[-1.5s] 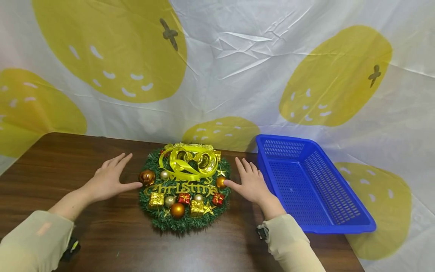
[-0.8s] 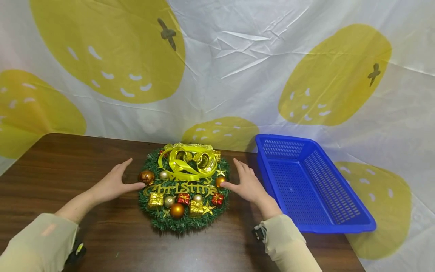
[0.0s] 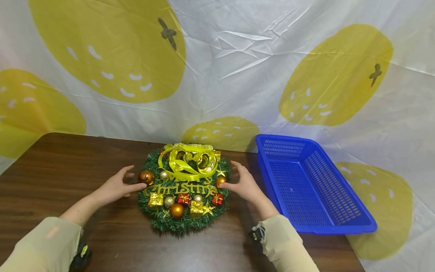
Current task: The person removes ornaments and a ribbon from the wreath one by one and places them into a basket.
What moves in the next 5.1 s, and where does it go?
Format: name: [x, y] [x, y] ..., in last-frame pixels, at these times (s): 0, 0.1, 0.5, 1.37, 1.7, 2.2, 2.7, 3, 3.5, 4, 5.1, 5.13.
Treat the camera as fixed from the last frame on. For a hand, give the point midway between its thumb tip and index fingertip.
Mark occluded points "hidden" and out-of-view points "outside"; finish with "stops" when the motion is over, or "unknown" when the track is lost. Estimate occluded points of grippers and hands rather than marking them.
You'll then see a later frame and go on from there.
small orange ball ornament: [221, 182] [221, 182] [221, 182] [221, 182] [221, 181] [222, 180] [224, 179] [224, 177] [225, 175] [227, 171] [234, 162] [234, 162]
left hand: [147, 172] [146, 173] [148, 175] [150, 182] stops
right hand: [227, 170] [227, 171] [226, 172] [223, 174] [222, 176] [222, 180] [225, 177] [225, 176] [226, 173] [228, 170] [234, 161] [235, 160]

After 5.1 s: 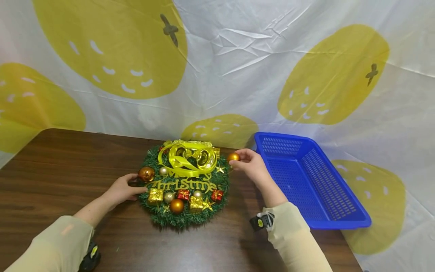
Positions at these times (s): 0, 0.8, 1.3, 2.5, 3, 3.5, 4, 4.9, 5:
small orange ball ornament: [233, 159] [242, 151] [252, 144] [282, 143] [290, 151] [295, 159] [275, 177] hidden hidden
right hand: [234, 158] [241, 150] [251, 143] [279, 143] [287, 149] [292, 158] [293, 158] [270, 149] [267, 149]

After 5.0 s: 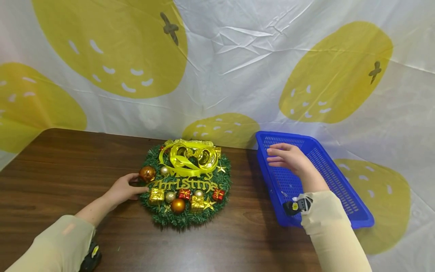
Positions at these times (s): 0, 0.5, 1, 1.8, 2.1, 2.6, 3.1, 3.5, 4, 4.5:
right hand: [268, 148] [257, 151] [246, 157] [228, 166] [223, 169] [213, 175] [207, 181] [204, 185] [204, 191] [205, 192]

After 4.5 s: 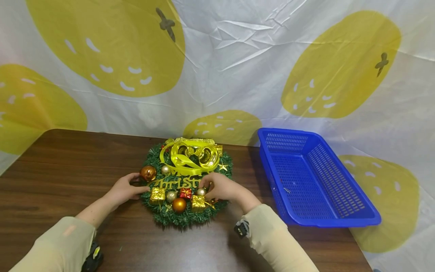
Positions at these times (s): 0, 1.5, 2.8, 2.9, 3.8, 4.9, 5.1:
small pale gold ball ornament: [201, 192] [204, 184] [210, 175] [211, 175] [227, 160] [262, 143] [270, 142]
right hand: [206, 191] [207, 183] [211, 174] [212, 173] [226, 158] [261, 142] [269, 141]

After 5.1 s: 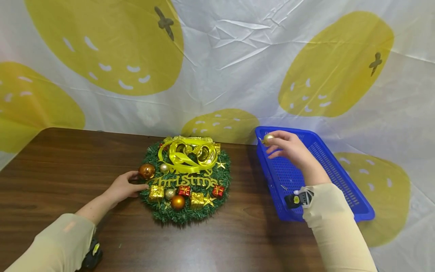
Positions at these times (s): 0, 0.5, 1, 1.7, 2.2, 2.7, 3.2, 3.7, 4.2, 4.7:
small pale gold ball ornament: [268, 140] [287, 142] [290, 155] [277, 154] stops
right hand: [266, 139] [283, 144] [284, 156] [284, 152] [260, 143] [233, 148] [208, 165] [189, 180] [183, 189] [181, 197]

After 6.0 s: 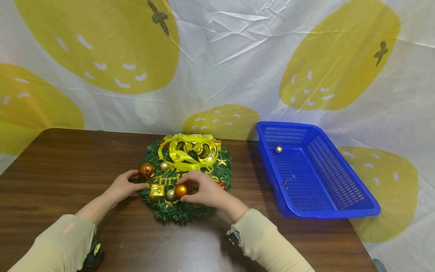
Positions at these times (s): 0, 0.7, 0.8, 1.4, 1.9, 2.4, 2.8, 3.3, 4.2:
large matte orange ball ornament: [181, 191] [189, 177] [191, 174] [202, 161] [215, 153] [229, 146] [240, 143] [264, 137] [292, 141]
right hand: [184, 188] [192, 174] [193, 171] [205, 159] [216, 151] [230, 145] [241, 142] [261, 135] [289, 140]

